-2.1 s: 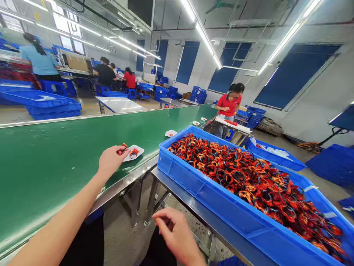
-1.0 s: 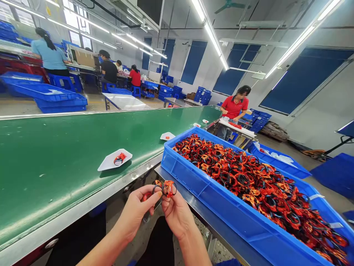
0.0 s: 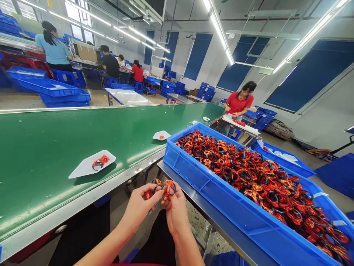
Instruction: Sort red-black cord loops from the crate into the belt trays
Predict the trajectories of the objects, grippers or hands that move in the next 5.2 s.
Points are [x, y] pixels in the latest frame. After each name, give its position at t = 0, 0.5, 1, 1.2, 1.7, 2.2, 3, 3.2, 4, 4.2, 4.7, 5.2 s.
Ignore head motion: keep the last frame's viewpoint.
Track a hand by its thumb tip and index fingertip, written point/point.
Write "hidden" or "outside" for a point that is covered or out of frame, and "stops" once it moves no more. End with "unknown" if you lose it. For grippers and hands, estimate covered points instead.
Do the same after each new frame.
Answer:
red-black cord loop: [152, 190] [153, 192] [152, 201] [153, 201] [133, 148] [133, 143] [152, 175] [157, 174] [153, 184] [155, 185] [152, 196] [152, 200]
red-black cord loop: [169, 189] [167, 190] [165, 190] [165, 190] [141, 146] [143, 142] [127, 147] stops
red-black cord loop: hidden hidden hidden hidden hidden hidden [195, 150] [173, 173] [167, 185] [169, 187] [167, 185] [164, 188]
left hand: [163, 190]/[163, 191] [164, 191]/[164, 191] [164, 190]/[165, 193] [164, 189]/[164, 194] [141, 148]/[139, 147] [143, 142]/[141, 144] [158, 171]/[157, 179] [164, 176]/[164, 175] [163, 185]/[164, 188] [166, 189]/[165, 190] [161, 183]/[163, 190] [160, 187]/[162, 194]
right hand: [168, 186]/[167, 185] [167, 186]/[167, 184] [168, 186]/[167, 184] [168, 185]/[166, 184] [160, 198]/[157, 197] [176, 193]/[170, 192] [194, 153]/[193, 153] [176, 177]/[173, 178] [171, 187]/[167, 188] [171, 187]/[167, 188] [179, 185]/[169, 187] [176, 187]/[167, 187]

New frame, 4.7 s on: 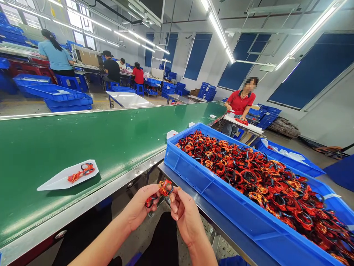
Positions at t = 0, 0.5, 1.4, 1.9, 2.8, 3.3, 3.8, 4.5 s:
red-black cord loop: [152, 199] [152, 204] [153, 207] [152, 181] [144, 137] [160, 135] [162, 136] [165, 137]
red-black cord loop: [166, 188] [165, 191] [161, 195] [158, 183] [146, 147] hidden hidden hidden
left hand: [161, 186]/[163, 194] [161, 190]/[162, 197] [164, 195]/[166, 198] [156, 181]/[159, 183] [147, 141]/[149, 142] [161, 138]/[162, 141] unknown
right hand: [179, 188]/[169, 190] [176, 190]/[167, 191] [162, 206]/[154, 202] [173, 201]/[168, 188] [209, 171]/[208, 167] [210, 171]/[208, 165] stops

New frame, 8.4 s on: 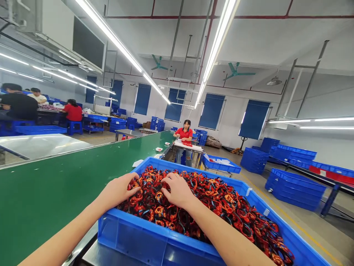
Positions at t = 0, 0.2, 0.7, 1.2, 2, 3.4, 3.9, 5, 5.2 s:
red-black cord loop: hidden hidden hidden hidden hidden [133, 183] [132, 184] [60, 233] [60, 233]
left hand: [139, 187]/[139, 181] [137, 187]/[138, 178] [141, 184]/[136, 185] [140, 186]/[140, 180] [138, 183]/[136, 188] [140, 184]/[134, 186] [136, 180]/[127, 193] [107, 176]/[106, 179] [133, 195]/[129, 194]

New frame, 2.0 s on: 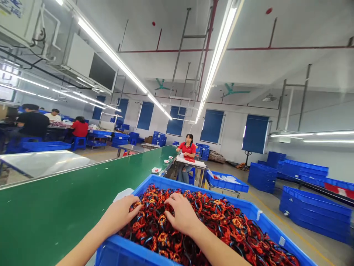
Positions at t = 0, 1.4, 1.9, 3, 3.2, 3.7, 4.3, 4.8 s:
red-black cord loop: hidden [140, 204] [140, 205] [74, 258] stops
left hand: [142, 204]/[140, 210] [145, 205]/[138, 208] [141, 201]/[131, 215] [112, 195]/[110, 198] [137, 218]/[133, 216] [160, 197]/[162, 199] [162, 202]/[161, 202] [162, 199]/[162, 201]
right hand: [166, 212]/[165, 205] [167, 213]/[165, 204] [167, 212]/[165, 204] [168, 213]/[166, 206] [168, 213]/[166, 206] [164, 211]/[166, 193] [161, 216]/[159, 199] [164, 210]/[161, 196]

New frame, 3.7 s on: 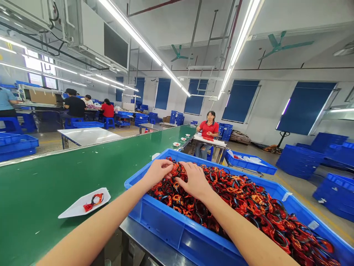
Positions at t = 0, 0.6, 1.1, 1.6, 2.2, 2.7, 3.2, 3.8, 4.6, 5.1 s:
red-black cord loop: [175, 169] [169, 172] [171, 171] [172, 169] [173, 169] [171, 169] [171, 167] [172, 168] [106, 188] [80, 214]
left hand: [174, 165]/[175, 168] [175, 170]/[174, 170] [175, 168]/[175, 169] [175, 167]/[177, 167] [175, 172]/[177, 163] [176, 175]/[176, 164] [175, 171]/[176, 166] [175, 172]/[175, 171] [107, 189]/[106, 190] [130, 172]/[132, 173]
right hand: [177, 178]/[179, 163] [174, 181]/[172, 167] [176, 176]/[174, 165] [178, 175]/[176, 164] [180, 176]/[176, 163] [179, 176]/[176, 165] [181, 167]/[178, 179] [182, 165]/[175, 178] [177, 190]/[172, 190] [177, 190]/[173, 191]

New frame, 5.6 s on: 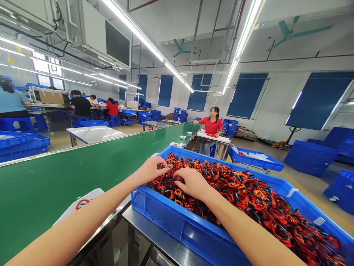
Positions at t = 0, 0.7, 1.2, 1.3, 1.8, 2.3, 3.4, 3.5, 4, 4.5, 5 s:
red-black cord loop: [168, 169] [173, 170] [171, 169] [169, 170] [168, 172] [168, 173] [126, 168] [118, 175] [110, 185] [96, 201] [96, 201]
left hand: [170, 170]/[167, 172] [174, 175]/[175, 173] [172, 170]/[172, 167] [170, 167]/[169, 166] [171, 171]/[170, 170] [171, 174]/[172, 173] [125, 166]/[127, 167] [117, 173]/[118, 175] [144, 169]/[146, 166] [168, 181]/[170, 168] [167, 178]/[169, 177]
right hand: [175, 182]/[173, 179] [176, 176]/[173, 168] [174, 175]/[172, 171] [174, 175]/[173, 168] [174, 173]/[170, 170] [174, 171]/[169, 171] [168, 193]/[164, 190] [169, 193]/[165, 194] [172, 174]/[169, 175] [173, 170]/[170, 171] [172, 174]/[168, 176]

